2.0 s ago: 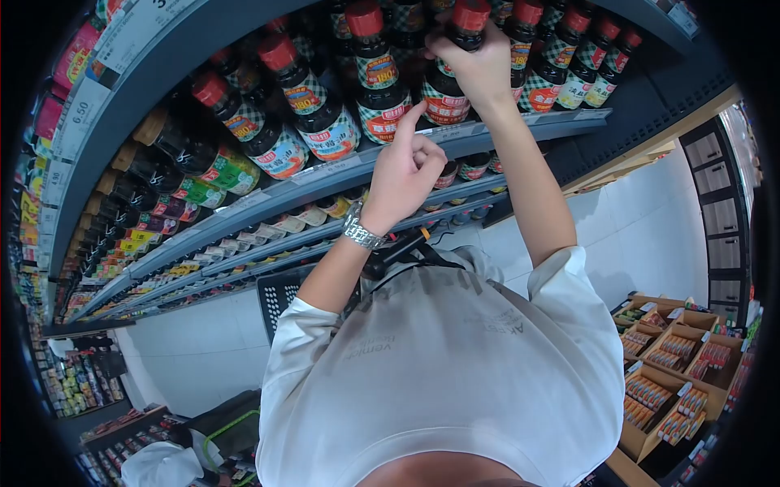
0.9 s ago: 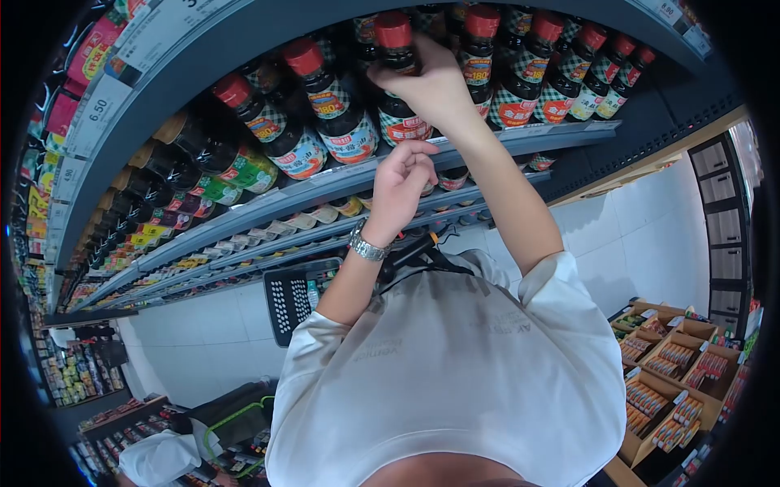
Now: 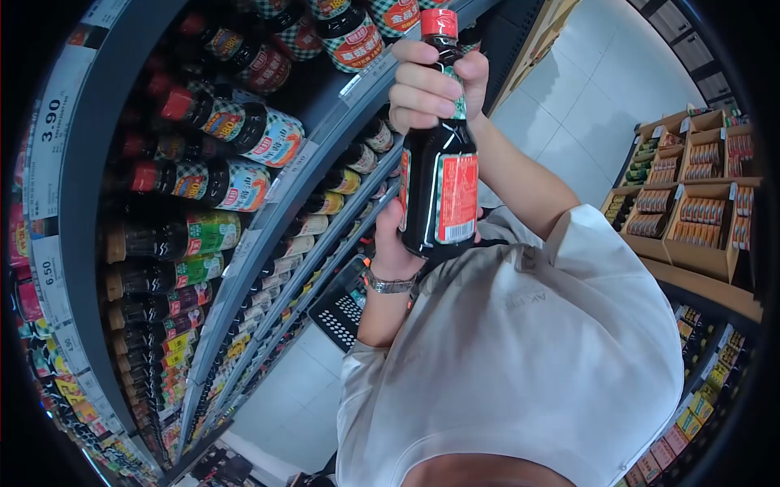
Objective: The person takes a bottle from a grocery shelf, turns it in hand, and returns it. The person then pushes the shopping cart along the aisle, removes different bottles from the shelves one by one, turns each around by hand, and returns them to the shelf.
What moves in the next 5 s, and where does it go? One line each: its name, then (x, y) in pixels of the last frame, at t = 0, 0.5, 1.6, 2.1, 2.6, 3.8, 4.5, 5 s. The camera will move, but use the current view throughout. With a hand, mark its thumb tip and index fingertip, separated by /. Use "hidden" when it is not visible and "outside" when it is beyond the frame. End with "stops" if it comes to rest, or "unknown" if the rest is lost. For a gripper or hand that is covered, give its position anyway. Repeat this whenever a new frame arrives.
dark soy sauce bottle with red cap: (439, 156) (478, 128) (502, 128) (504, 123) (493, 139) (422, 244) (410, 255) (417, 250)
left hand: (379, 195)/(458, 173) (484, 167)/(473, 143) (522, 139)/(498, 128) (536, 144)/(500, 123) (523, 166)/(481, 146) (430, 291)/(409, 253) (414, 296)/(399, 265) (420, 289)/(404, 257)
right hand: (467, 68)/(434, 62) (482, 44)/(460, 49) (488, 67)/(476, 69) (510, 49)/(486, 65) (488, 62)/(470, 83) (386, 176)/(375, 203) (368, 189)/(359, 212) (380, 177)/(367, 202)

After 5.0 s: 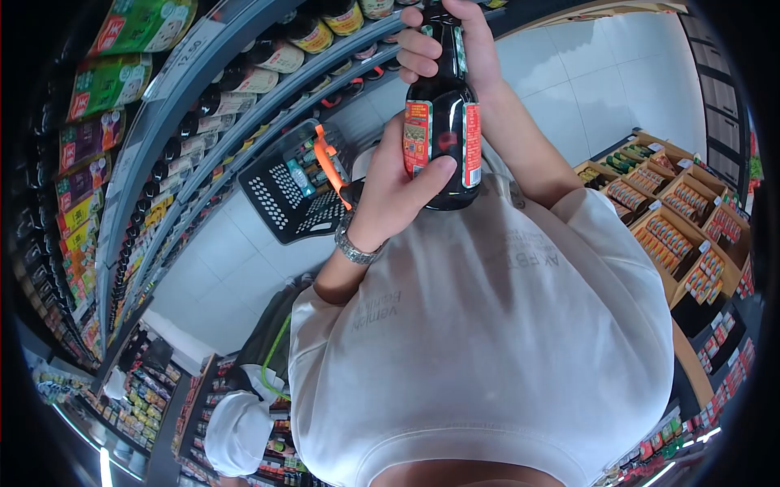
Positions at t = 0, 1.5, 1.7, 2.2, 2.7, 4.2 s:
dark soy sauce bottle with red cap: (442, 112) (573, 63) (564, 68) (505, 69) (457, 80) (579, 63)
left hand: (450, 162)/(430, 113) (538, 61)/(580, 78) (539, 71)/(545, 69) (469, 60)/(524, 75) (423, 65)/(495, 92) (534, 38)/(591, 66)
right hand: outside/(420, 16) (570, 3)/outside (568, 17)/(544, 7) outside outside outside

